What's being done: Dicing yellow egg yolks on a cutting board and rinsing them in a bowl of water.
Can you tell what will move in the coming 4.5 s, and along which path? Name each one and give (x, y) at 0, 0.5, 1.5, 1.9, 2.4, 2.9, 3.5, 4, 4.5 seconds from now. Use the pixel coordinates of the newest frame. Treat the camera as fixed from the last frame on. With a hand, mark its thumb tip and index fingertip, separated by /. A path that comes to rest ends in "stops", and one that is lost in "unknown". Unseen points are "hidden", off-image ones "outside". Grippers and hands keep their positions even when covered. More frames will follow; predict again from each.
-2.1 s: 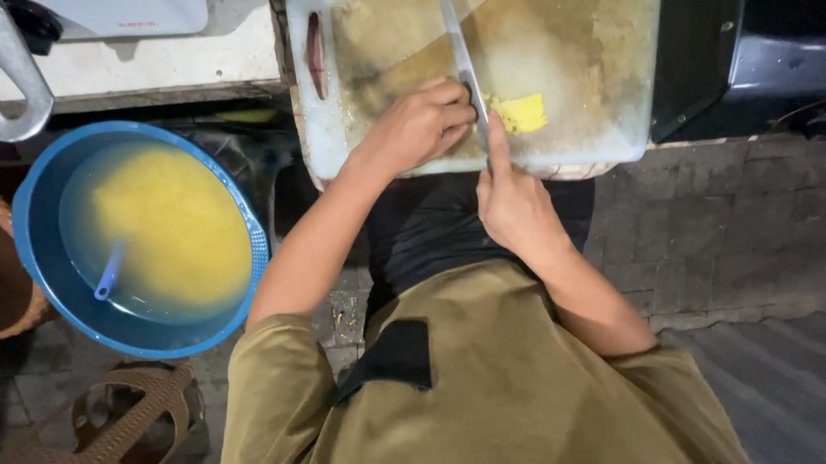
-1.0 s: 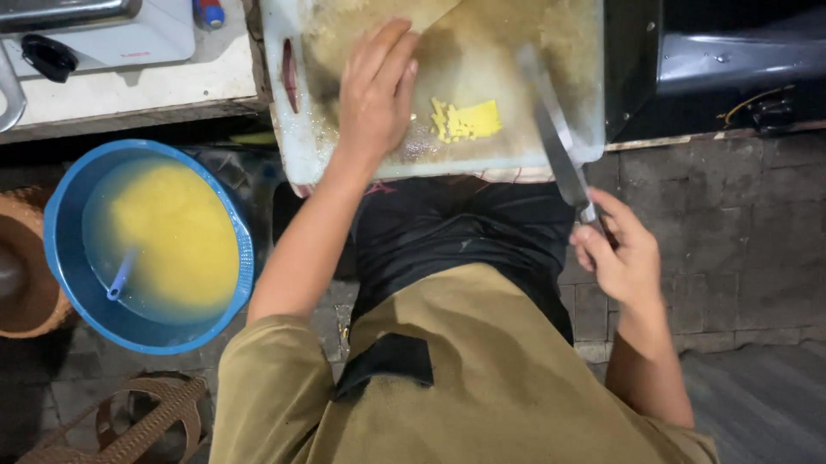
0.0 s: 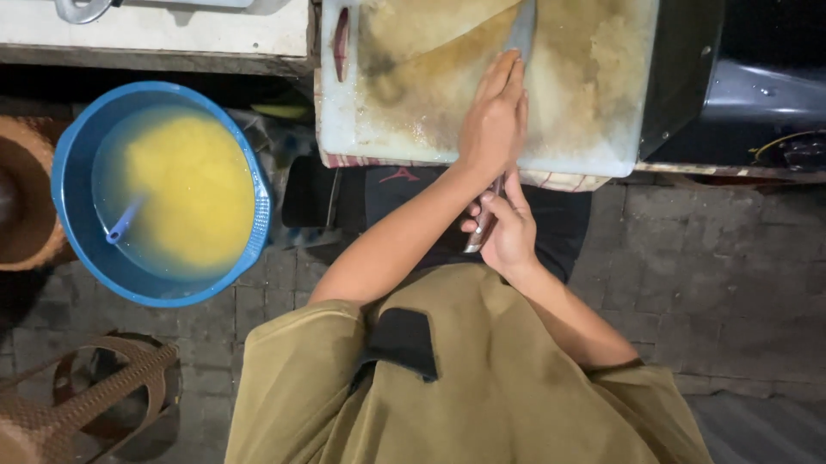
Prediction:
kitchen knife with dark red handle: (514, 97) (322, 173) (520, 117) (515, 129) (513, 121) (481, 122) (462, 127) (468, 121) (491, 122)
large yellow food piece: hidden hidden hidden hidden hidden hidden hidden (176, 197) (214, 238)
left hand: (521, 92)/(520, 59) (284, 123)/(256, 99) (215, 201)/(174, 181) (154, 186)/(155, 223) (360, 169)/(369, 161) (197, 183)/(197, 174) (191, 177)/(147, 154) (168, 188)/(166, 202) (200, 225)/(201, 221)
right hand: (483, 194)/(497, 154) (373, 247)/(352, 198) (539, 214)/(547, 157) (531, 220)/(541, 164) (530, 215)/(542, 159) (508, 216)/(514, 161) (490, 215)/(495, 161) (498, 211)/(502, 156) (514, 211)/(520, 159)

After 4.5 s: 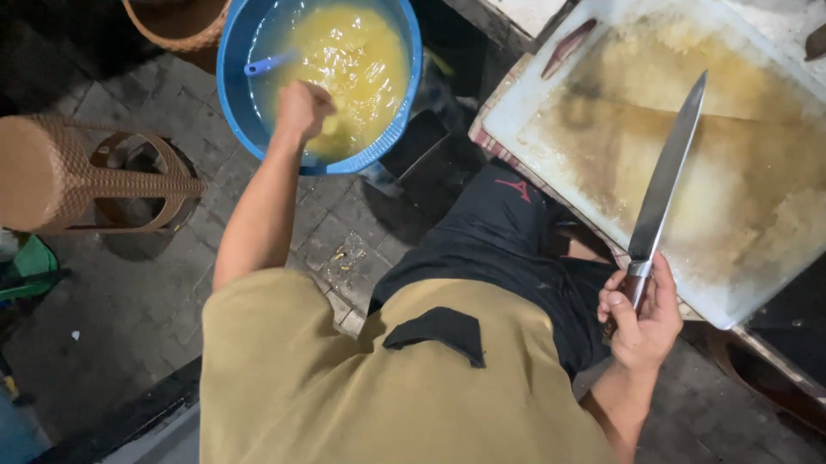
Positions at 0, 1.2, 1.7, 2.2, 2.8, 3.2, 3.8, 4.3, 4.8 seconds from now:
kitchen knife with dark red handle: (656, 206) (711, 253) (702, 241) (747, 211) (744, 200) (711, 199) (705, 195) (708, 204) (699, 212)
large yellow food piece: (332, 128) (699, 216) (689, 217) (684, 216) (680, 214) (689, 213) (684, 212) (702, 205) (703, 205)
left hand: (330, 109)/(333, 106) (678, 226)/(696, 213) (678, 223)/(694, 209) (664, 222)/(683, 211) (650, 218)/(674, 207) (663, 222)/(678, 210) (656, 225)/(672, 209) (675, 206)/(671, 207) (670, 201)/(670, 203)
right hand: (614, 292)/(655, 254) (665, 324)/(707, 293) (667, 310)/(699, 276) (717, 274)/(741, 232) (717, 259)/(743, 215) (668, 261)/(706, 227) (659, 260)/(708, 223) (668, 269)/(704, 233) (657, 276)/(705, 236)

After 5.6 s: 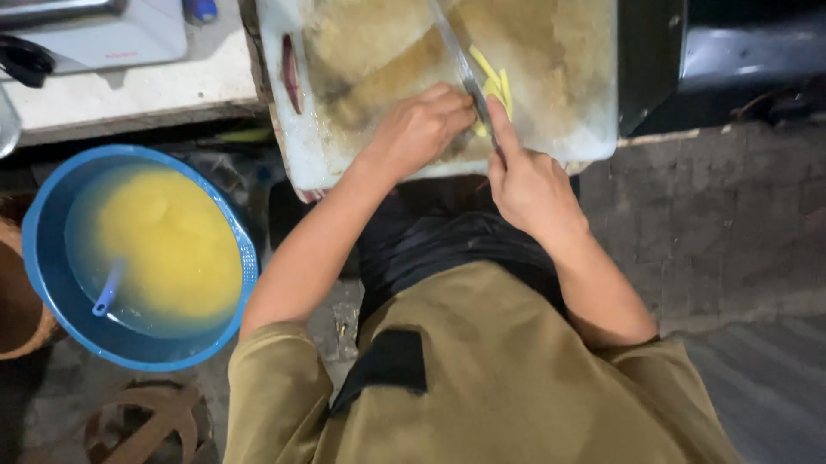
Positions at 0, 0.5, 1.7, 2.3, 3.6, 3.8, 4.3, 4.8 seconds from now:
kitchen knife with dark red handle: (474, 90) (472, 95) (576, 138) (534, 132) (500, 113) (490, 100) (484, 101) (483, 110)
large yellow food piece: (494, 93) (493, 92) (504, 112) (487, 124) (482, 123) stops
left hand: (469, 124)/(471, 120) (458, 121)/(469, 114) (494, 134)/(539, 96) (484, 157)/(467, 108) (483, 147)/(477, 122) stops
right hand: (494, 160)/(492, 98) (492, 170)/(492, 110) (576, 211)/(596, 162) (545, 202)/(549, 155) (523, 182)/(519, 128) (504, 171)/(506, 122) (499, 178)/(505, 123) (502, 184)/(506, 125)

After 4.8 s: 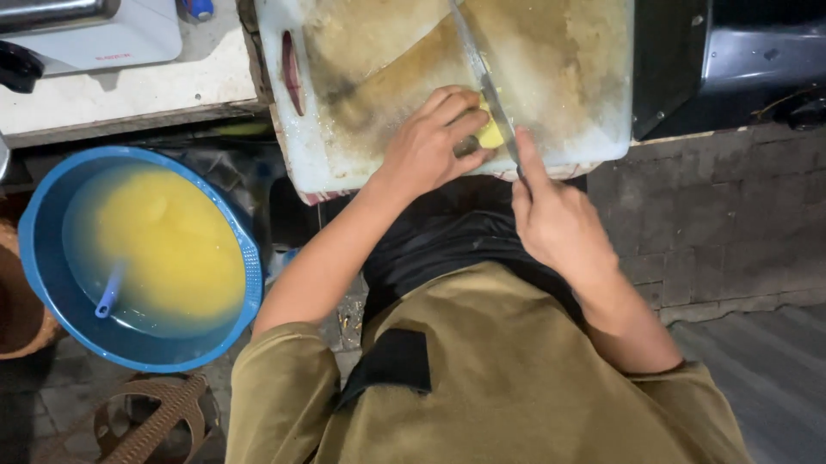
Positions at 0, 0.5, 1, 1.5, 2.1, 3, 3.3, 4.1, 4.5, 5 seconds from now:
kitchen knife with dark red handle: (497, 113) (495, 109) (486, 99) (478, 93) (472, 91) (477, 118) (462, 101) (594, 186) (516, 158) (478, 141)
large yellow food piece: (489, 129) (488, 132) (485, 132) (486, 132) (483, 129) (488, 107) (490, 109) (490, 109) (433, 127) (344, 154)
left hand: (496, 150)/(486, 121) (490, 152)/(483, 121) (489, 152)/(477, 123) (482, 151)/(476, 130) (472, 139)/(469, 131) (467, 122)/(464, 119) (461, 130)/(465, 124) (468, 61)/(466, 15) (527, 101)/(501, 56) (487, 82)/(481, 48)
right hand: (516, 190)/(520, 130) (516, 180)/(517, 116) (514, 167)/(508, 99) (497, 159)/(499, 95) (497, 154)/(495, 94) (505, 191)/(503, 130) (491, 167)/(484, 114) (616, 263)/(620, 221) (517, 222)/(525, 186) (465, 212)/(470, 175)

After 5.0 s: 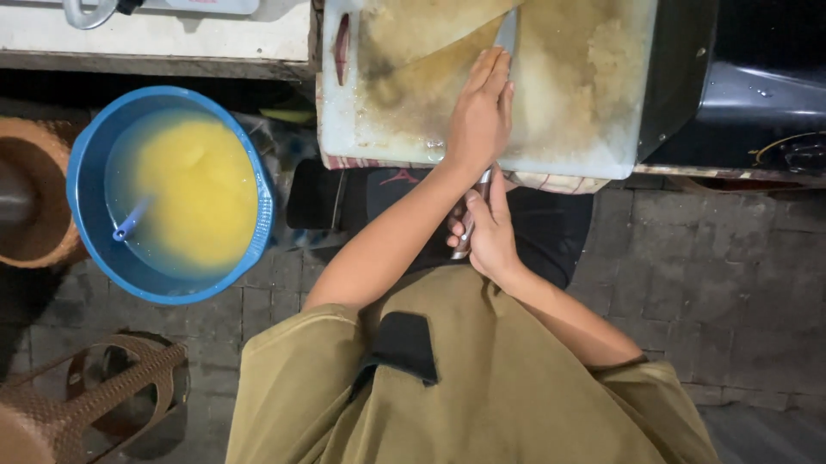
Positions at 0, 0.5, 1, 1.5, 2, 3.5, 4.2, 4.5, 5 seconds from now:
kitchen knife with dark red handle: (490, 129) (321, 158) (259, 250) (467, 115) (503, 108) (525, 110) (514, 91) (504, 65) (500, 65)
large yellow food piece: (370, 101) (276, 103) hidden hidden hidden hidden hidden hidden hidden
narrow yellow food slice: hidden hidden hidden hidden (154, 169) (515, 105) (515, 86) (506, 103) (508, 84)
left hand: (509, 84)/(508, 54) (291, 112)/(275, 82) (102, 196)/(129, 199) (180, 181)/(186, 155) (148, 171)/(147, 170) (512, 103)/(514, 95) (505, 100)/(511, 100) (498, 105)/(503, 106) (501, 99)/(501, 105)
right hand: (467, 192)/(478, 162) (346, 246)/(343, 186) (327, 292)/(297, 258) (493, 202)/(495, 144) (520, 194)/(527, 139) (537, 176)/(537, 134) (527, 161)/(527, 118) (520, 130)/(518, 79) (511, 140)/(512, 87)

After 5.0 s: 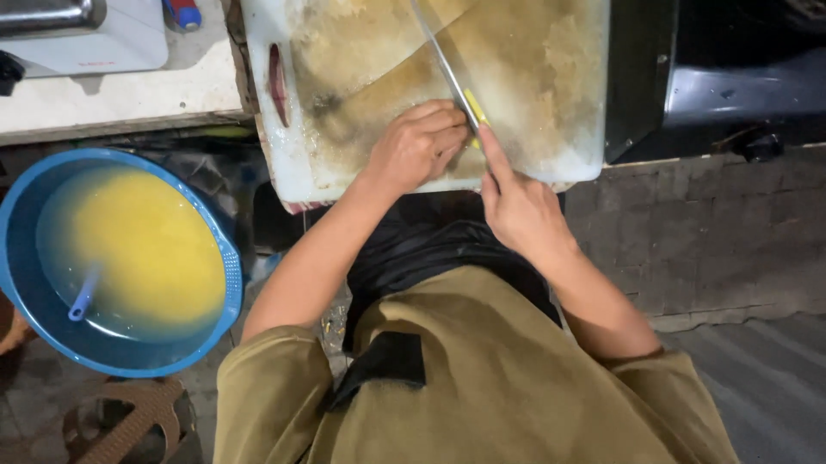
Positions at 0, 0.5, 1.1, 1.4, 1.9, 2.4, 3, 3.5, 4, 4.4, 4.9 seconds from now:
kitchen knife with dark red handle: (465, 103) (475, 130) (545, 146) (528, 148) (486, 129) (464, 104) (454, 100) (454, 117) (452, 119) (455, 133) (454, 130)
narrow yellow food slice: (475, 116) (477, 116) (486, 133) (470, 138) (470, 134) (470, 136) (470, 141) (462, 140) (464, 132) (466, 132) (457, 136)
left hand: (470, 134)/(470, 137) (470, 137)/(470, 140) (471, 145)/(488, 119) (472, 156)/(455, 118) (468, 162)/(467, 155) (464, 148)/(470, 146) (463, 150)/(467, 150) (454, 151)/(459, 150) (451, 152)/(446, 158) (447, 147)/(446, 154) (438, 147)/(440, 152)
right hand: (488, 180)/(480, 125) (495, 196)/(489, 142) (556, 212)/(564, 158) (539, 211)/(538, 163) (510, 190)/(500, 139) (487, 174)/(479, 122) (480, 172)/(469, 116) (478, 185)/(471, 128) (475, 192)/(471, 138) (482, 211)/(474, 149) (482, 203)/(475, 137)

